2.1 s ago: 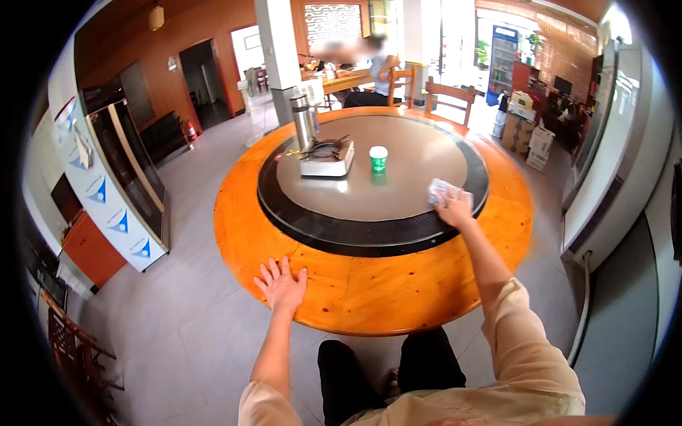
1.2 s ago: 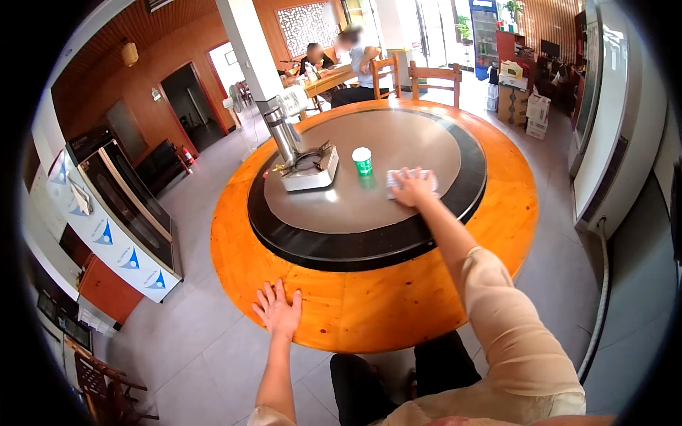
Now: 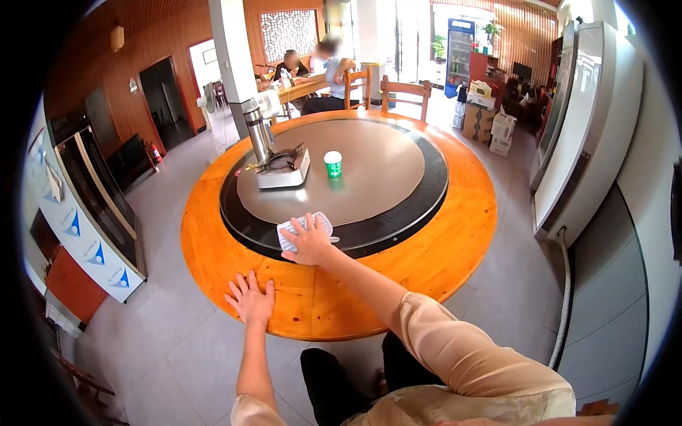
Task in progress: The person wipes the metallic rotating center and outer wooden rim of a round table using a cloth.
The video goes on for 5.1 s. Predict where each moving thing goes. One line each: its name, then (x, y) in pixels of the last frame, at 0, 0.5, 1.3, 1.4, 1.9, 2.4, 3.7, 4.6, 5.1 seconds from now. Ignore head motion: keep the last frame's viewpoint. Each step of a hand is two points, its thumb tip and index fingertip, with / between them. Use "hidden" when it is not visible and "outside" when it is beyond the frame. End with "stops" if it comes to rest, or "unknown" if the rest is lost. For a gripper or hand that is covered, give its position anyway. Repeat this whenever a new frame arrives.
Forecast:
white-grey striped cloth: (302, 231) (368, 221) (432, 228) (411, 241) (323, 315) (459, 235) (444, 205) (325, 270) (330, 314)
right hand: (284, 254)/(283, 229) (360, 236)/(353, 221) (421, 241)/(416, 228) (401, 257)/(394, 242) (324, 344)/(306, 331) (459, 249)/(456, 232) (430, 212)/(429, 198) (320, 293)/(307, 276) (330, 343)/(310, 331)

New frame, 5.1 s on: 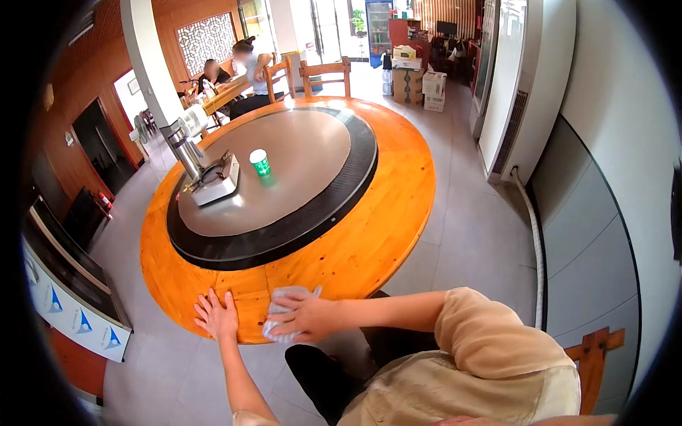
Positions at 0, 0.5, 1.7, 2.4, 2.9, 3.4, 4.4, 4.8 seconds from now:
white-grey striped cloth: (287, 310) (407, 177) (357, 265) (403, 162) (390, 170) (291, 249) (405, 177) (379, 214)
right hand: (296, 339)/(273, 331) (401, 184)/(404, 165) (359, 286)/(348, 265) (399, 171)/(407, 156) (389, 180)/(386, 165) (294, 262)/(282, 249) (404, 184)/(400, 173) (382, 224)/(375, 207)

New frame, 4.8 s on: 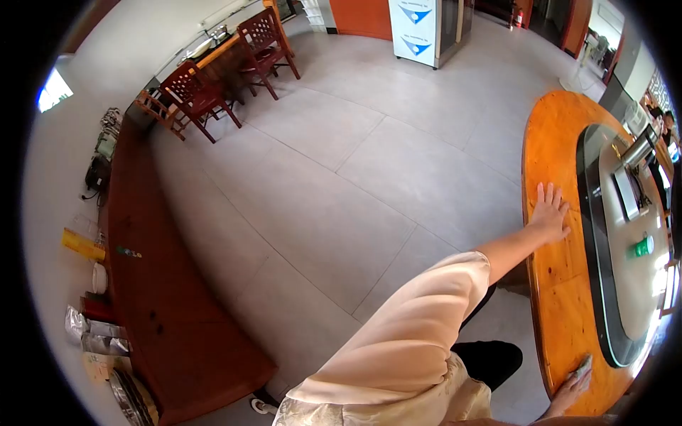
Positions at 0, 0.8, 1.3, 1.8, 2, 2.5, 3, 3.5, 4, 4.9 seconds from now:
white-grey striped cloth: (582, 371) (589, 367) (581, 296) (568, 276) (568, 276) (570, 285) (569, 247) (539, 140) (548, 161) (580, 282)
right hand: (577, 375)/(590, 369) (585, 370)/(596, 361) (574, 305)/(589, 288) (621, 307)/(628, 300) (616, 313)/(622, 308) (617, 316)/(624, 313) (616, 316)/(623, 314) stops

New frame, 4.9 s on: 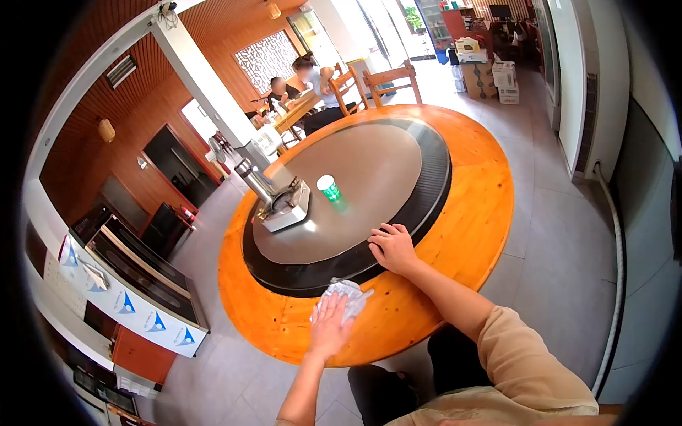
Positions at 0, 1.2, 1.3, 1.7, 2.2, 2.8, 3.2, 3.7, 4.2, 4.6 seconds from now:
white-grey striped cloth: (343, 299) (242, 286) (239, 292) (240, 306) (283, 319) (321, 316) (261, 304) (236, 310) (257, 343) (326, 360)
left hand: (353, 321)/(344, 298) (253, 290)/(241, 285) (249, 296)/(237, 291) (250, 315)/(240, 307) (295, 336)/(284, 319) (339, 327)/(328, 307) (272, 306)/(263, 295) (245, 311)/(235, 306) (265, 342)/(251, 333) (349, 366)/(320, 359)

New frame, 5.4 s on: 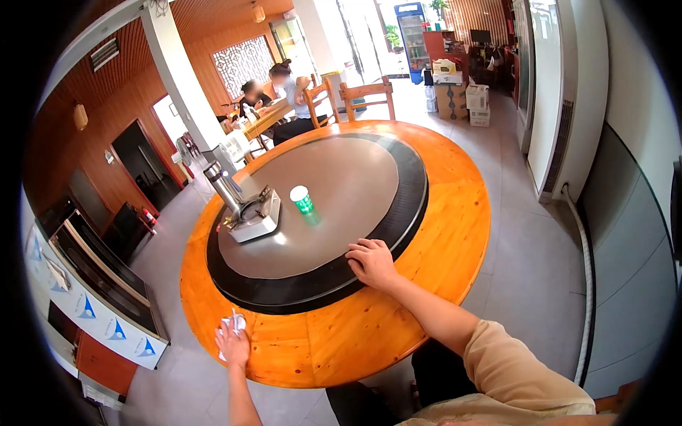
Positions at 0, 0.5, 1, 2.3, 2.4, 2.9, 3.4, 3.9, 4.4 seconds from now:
white-grey striped cloth: (233, 327) (215, 312) (221, 311) (334, 316) (332, 316) (307, 316) (220, 327) (213, 331) (231, 337)
left hand: (242, 332)/(231, 321) (221, 309)/(211, 303) (230, 309)/(222, 301) (348, 328)/(338, 307) (346, 328)/(335, 308) (317, 327)/(311, 310) (227, 329)/(219, 321) (223, 335)/(212, 329) (234, 346)/(228, 334)

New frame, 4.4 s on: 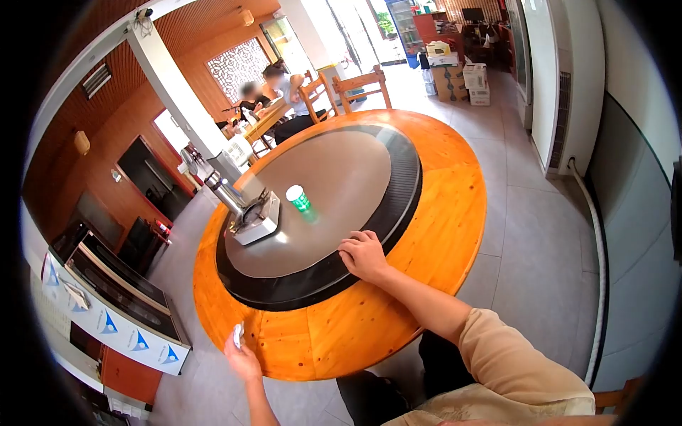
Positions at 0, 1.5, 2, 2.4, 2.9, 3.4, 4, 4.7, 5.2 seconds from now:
white-grey striped cloth: (238, 335) (330, 293) (365, 321) (341, 293) (357, 259) (414, 206) (441, 172) (424, 153) (424, 183)
left hand: (241, 344)/(235, 332) (340, 297)/(319, 275) (363, 332)/(366, 302) (335, 301)/(338, 288) (353, 267)/(350, 266) (414, 207)/(405, 212) (442, 175)/(431, 175) (436, 153)/(423, 156) (436, 184)/(423, 187)
right hand: (343, 252)/(344, 251) (321, 296)/(316, 285) (376, 323)/(377, 324) (499, 368)/(506, 367) (532, 343)/(531, 345) (599, 285)/(598, 291) (580, 231)/(578, 235) (560, 149)/(559, 153) (552, 119)/(551, 123)

